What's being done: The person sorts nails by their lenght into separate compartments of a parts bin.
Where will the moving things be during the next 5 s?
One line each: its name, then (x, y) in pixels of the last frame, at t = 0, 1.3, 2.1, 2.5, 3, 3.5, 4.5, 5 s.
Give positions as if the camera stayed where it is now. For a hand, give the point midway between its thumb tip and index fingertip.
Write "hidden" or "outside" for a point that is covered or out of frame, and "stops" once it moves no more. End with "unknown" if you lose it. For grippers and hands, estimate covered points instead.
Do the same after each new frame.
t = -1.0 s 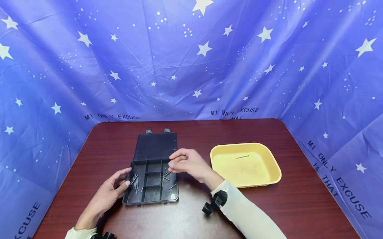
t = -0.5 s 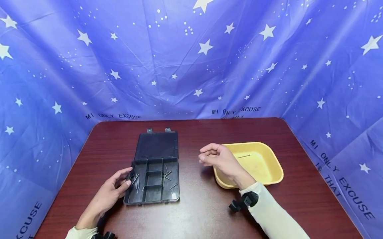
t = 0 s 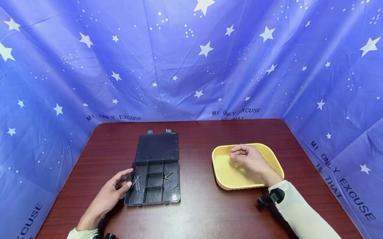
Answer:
long silver nail: hidden hidden hidden (242, 152) (234, 136) (229, 129) (184, 149) (147, 164)
right hand: (234, 155) (247, 163) (246, 158) (241, 147) (237, 130) (231, 123) (184, 143) (146, 159)

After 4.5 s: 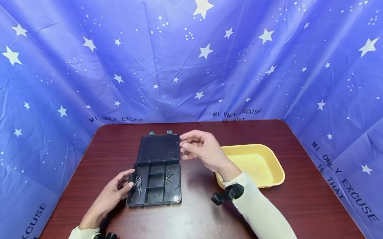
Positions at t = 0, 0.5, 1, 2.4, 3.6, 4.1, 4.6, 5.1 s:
long silver nail: (184, 149) (148, 164) (139, 182) hidden hidden hidden hidden hidden
black parts bin with hinged lid: (157, 169) (157, 169) (157, 169) (157, 169) (156, 166) (155, 165) (153, 175) (152, 179)
left hand: (135, 178) (136, 178) (136, 177) (134, 162) (138, 155) (135, 155) (127, 161) (127, 177)
right hand: (184, 143) (147, 159) (139, 173) (173, 147) (178, 148) (180, 146) (181, 156) (179, 176)

